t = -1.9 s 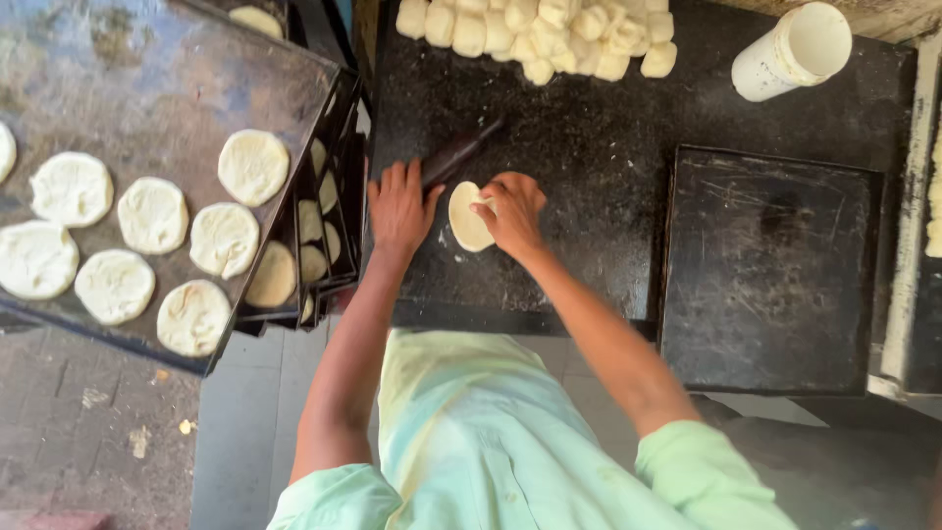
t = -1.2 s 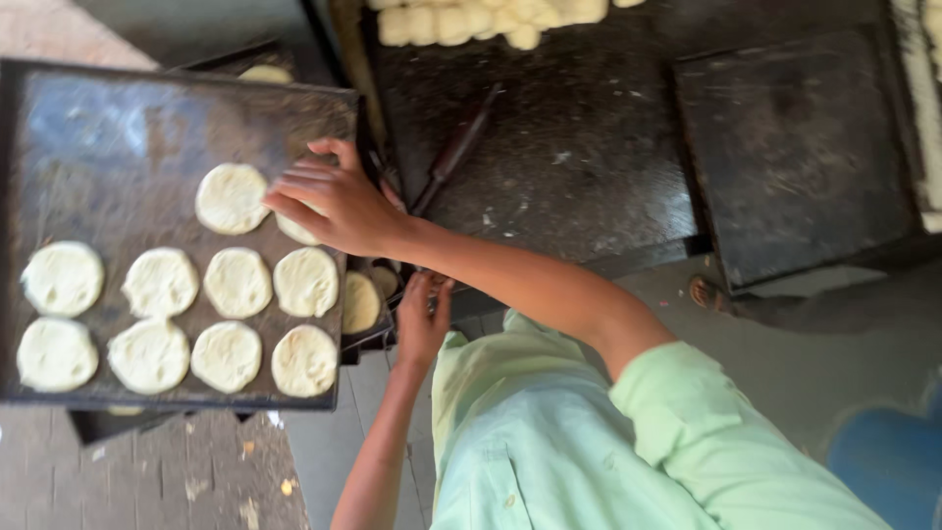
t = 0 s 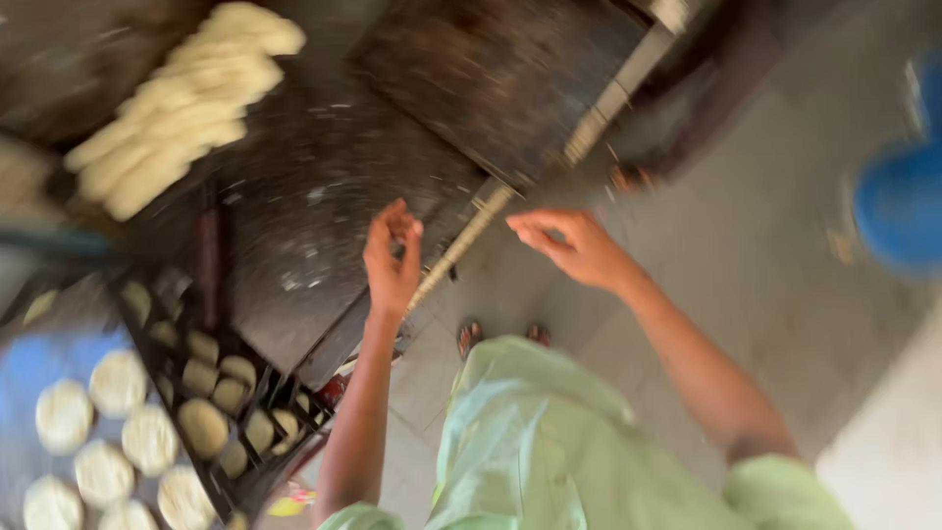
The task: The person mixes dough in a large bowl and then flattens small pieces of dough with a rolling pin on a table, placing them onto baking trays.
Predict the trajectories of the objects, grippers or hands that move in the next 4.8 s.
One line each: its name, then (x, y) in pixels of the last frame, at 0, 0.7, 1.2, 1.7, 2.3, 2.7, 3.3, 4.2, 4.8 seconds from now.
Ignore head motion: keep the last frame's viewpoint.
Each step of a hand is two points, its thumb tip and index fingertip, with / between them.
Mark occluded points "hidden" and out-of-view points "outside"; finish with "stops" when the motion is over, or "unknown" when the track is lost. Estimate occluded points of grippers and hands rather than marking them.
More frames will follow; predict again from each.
left hand: (416, 226)/(401, 204) outside outside outside outside outside outside outside outside
right hand: (525, 238)/(513, 225) outside outside outside outside outside outside outside outside

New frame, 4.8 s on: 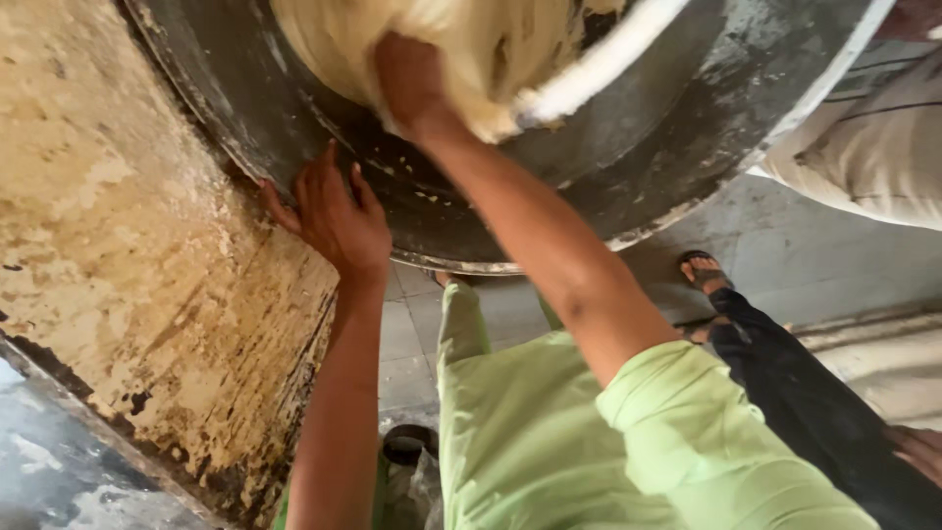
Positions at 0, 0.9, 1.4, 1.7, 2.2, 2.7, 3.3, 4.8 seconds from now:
large mass of dough: (434, 56) (421, 21) (409, 23) (429, 1) (429, 1) (435, 12) (428, 29) (418, 44)
left hand: (352, 170)/(332, 148) (352, 173)/(348, 162) (343, 172)/(342, 169) (333, 186)/(330, 180) (359, 167)/(341, 156) (355, 144)/(332, 146) (344, 142)/(337, 146) (339, 143)/(329, 144)
right hand: (399, 105)/(395, 72) (422, 81)/(417, 23) (445, 69)/(441, 20) (158, 228)/(135, 165) (784, 357)/(812, 307) (481, 179)/(479, 164) (406, 163)/(419, 119) (388, 114)/(374, 79)

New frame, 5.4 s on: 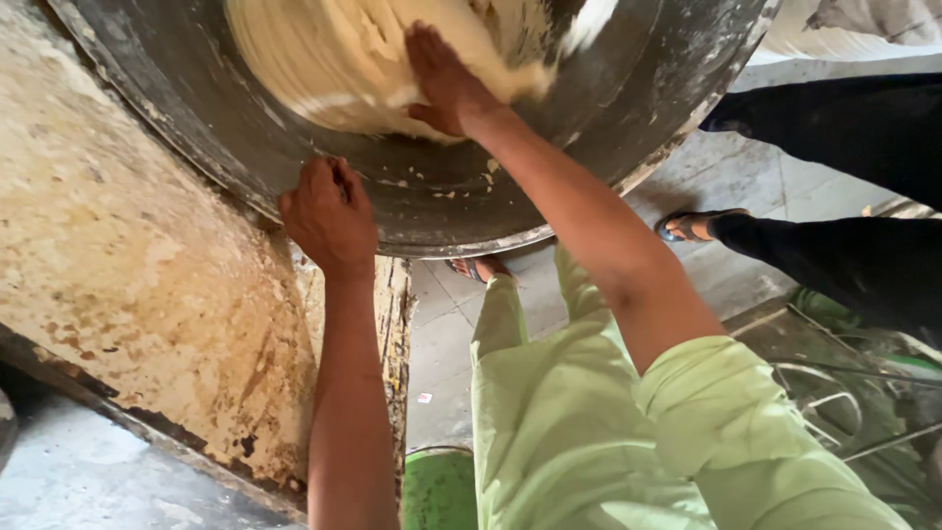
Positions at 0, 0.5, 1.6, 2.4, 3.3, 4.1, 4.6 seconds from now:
large mass of dough: (380, 59) (381, 59) (386, 61) (413, 33) (413, 33) hidden hidden
left hand: (341, 162)/(338, 169) (342, 166)/(338, 173) (343, 162)/(338, 168) (486, 338)/(448, 325) outside outside outside
right hand: (399, 104)/(394, 30) (394, 115)/(399, 32) (371, 90)/(375, 27) (772, 188)/(704, 165) (667, 282)/(654, 262) outside/(455, 508) outside

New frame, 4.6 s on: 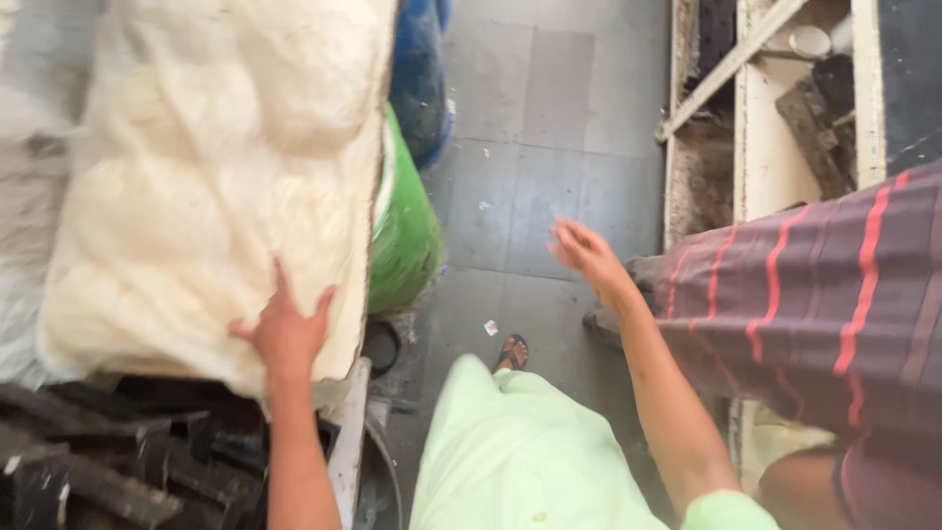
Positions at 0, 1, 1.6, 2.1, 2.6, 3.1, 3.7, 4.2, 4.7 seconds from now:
left hand: (334, 289)/(271, 257) outside outside outside outside outside outside outside outside
right hand: (565, 233)/(557, 222) outside outside outside outside outside outside outside outside

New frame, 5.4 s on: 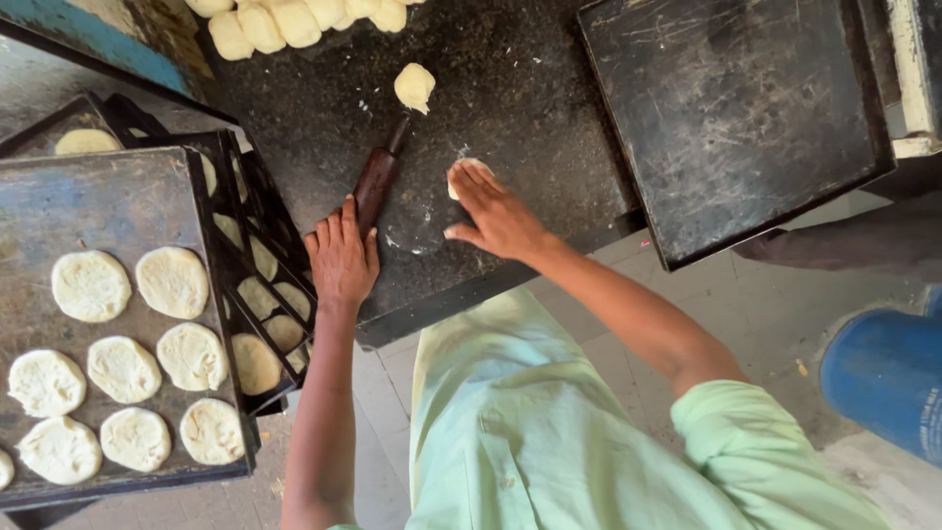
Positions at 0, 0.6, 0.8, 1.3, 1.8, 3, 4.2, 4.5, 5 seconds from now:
dark wooden rolling pin: (372, 188) (464, 192) (470, 210) (464, 230) (384, 202) (387, 196) (434, 182) (445, 162) (367, 193)
small dough piece: (467, 178) (465, 179) (471, 182) (468, 180) (513, 203) (616, 44) stops
small dough piece: (414, 85) (414, 85) (414, 85) (414, 85) (414, 85) (414, 85) (473, 184) (465, 190) (469, 201)
left hand: (372, 231)/(346, 197) (456, 227)/(440, 190) (462, 228)/(437, 196) (457, 249)/(429, 224) (391, 220)/(352, 218) (391, 213)/(351, 212) (441, 206)/(397, 194) (451, 180)/(403, 150) (372, 206)/(330, 208)
right hand: (450, 238)/(456, 177) (489, 152)/(485, 145) (492, 164)/(491, 157) (499, 179)/(494, 154) (509, 199)/(501, 186) (614, 8)/outside (474, 149)/(468, 144) (473, 120)/(467, 110) (463, 187)/(466, 176)

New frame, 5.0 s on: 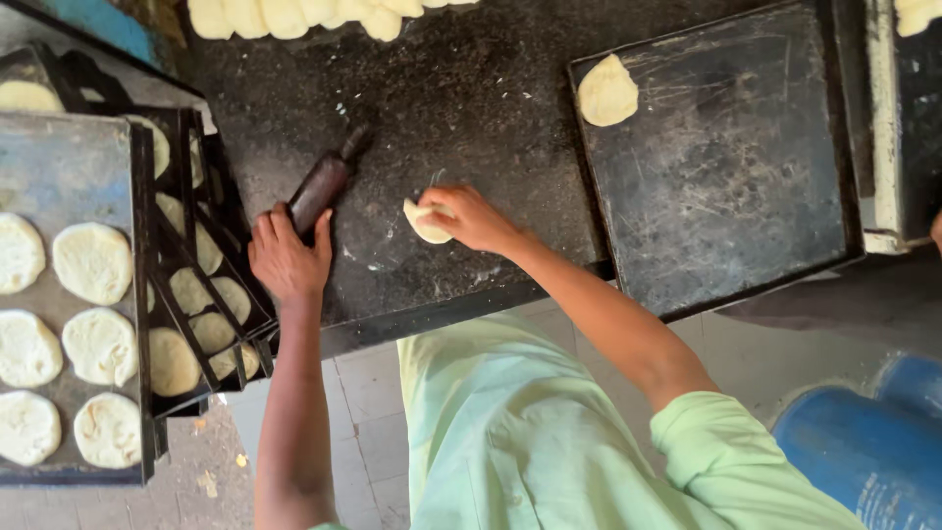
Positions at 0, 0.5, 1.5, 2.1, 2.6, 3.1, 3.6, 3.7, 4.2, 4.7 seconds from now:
dark wooden rolling pin: (316, 194) (312, 189) (315, 190) (315, 191) (380, 193) (406, 238) (331, 165) stops
small dough piece: (430, 219) (622, 147) (621, 159) stops
small dough piece: hidden hidden hidden (415, 208) (425, 210) (428, 196) (497, 250) (574, 253) (645, 214) (645, 214)
left hand: (324, 208)/(277, 202) (326, 204)/(280, 204) (327, 208)/(279, 197) (324, 210)/(278, 198) (386, 214)/(349, 186) (402, 238)/(386, 196) (339, 186)/(297, 167) (337, 184)/(297, 167) (341, 179)/(295, 159) (335, 177)/(294, 155)
right hand: (422, 205)/(428, 195) (643, 171)/(637, 166) unknown

